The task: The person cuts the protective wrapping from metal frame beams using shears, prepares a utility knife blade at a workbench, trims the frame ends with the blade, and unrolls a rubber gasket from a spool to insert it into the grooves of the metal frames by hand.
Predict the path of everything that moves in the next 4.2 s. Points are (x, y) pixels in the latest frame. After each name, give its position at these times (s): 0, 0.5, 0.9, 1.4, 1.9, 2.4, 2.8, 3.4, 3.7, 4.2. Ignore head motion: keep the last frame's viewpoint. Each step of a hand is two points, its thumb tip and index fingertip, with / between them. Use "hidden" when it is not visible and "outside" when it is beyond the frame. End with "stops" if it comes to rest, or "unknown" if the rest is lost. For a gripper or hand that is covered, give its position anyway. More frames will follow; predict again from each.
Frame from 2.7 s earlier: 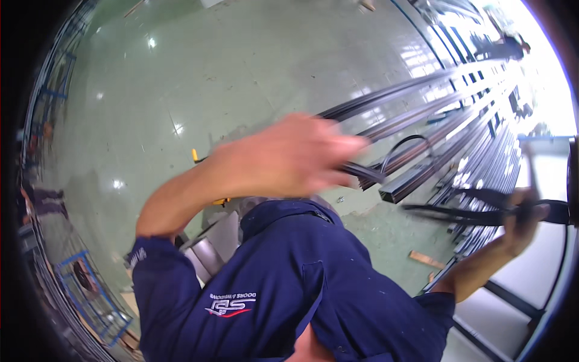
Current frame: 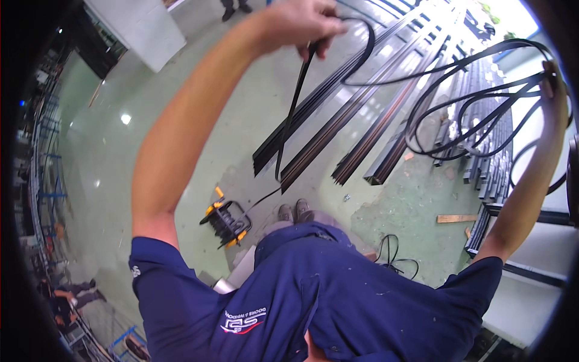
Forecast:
black rubber gasket strip: (470, 104) (497, 122) (519, 144) (512, 110) (505, 69) (504, 57) (513, 49) (498, 36) (489, 24) (484, 19)
left hand: (344, 31)/(335, 37) (324, 99)/(319, 100) (311, 124)/(302, 126) (344, 104)/(332, 101) (468, 65)/(462, 46) outside/(429, 2) (418, 21)/(417, 19) (445, 25)/(445, 23) (458, 24)/(455, 20) outside

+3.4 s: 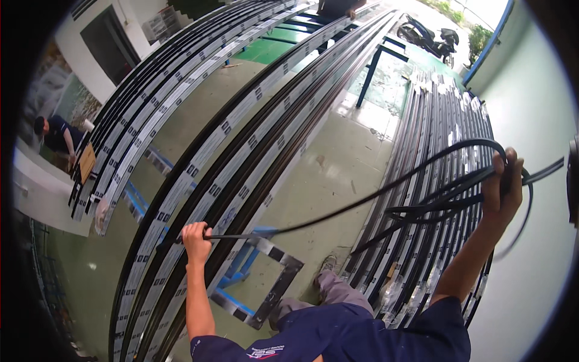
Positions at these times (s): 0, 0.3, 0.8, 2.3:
black rubber gasket strip: (439, 186) (416, 88) (412, 57) (414, 21)
left hand: (212, 229)/(208, 226) (273, 176)/(262, 165) (291, 27)/(291, 27) (332, 28)/(328, 29)
right hand: (524, 162)/(510, 154) (459, 53)/(442, 53) (432, 37)/(421, 44) (427, 7)/(423, 9)

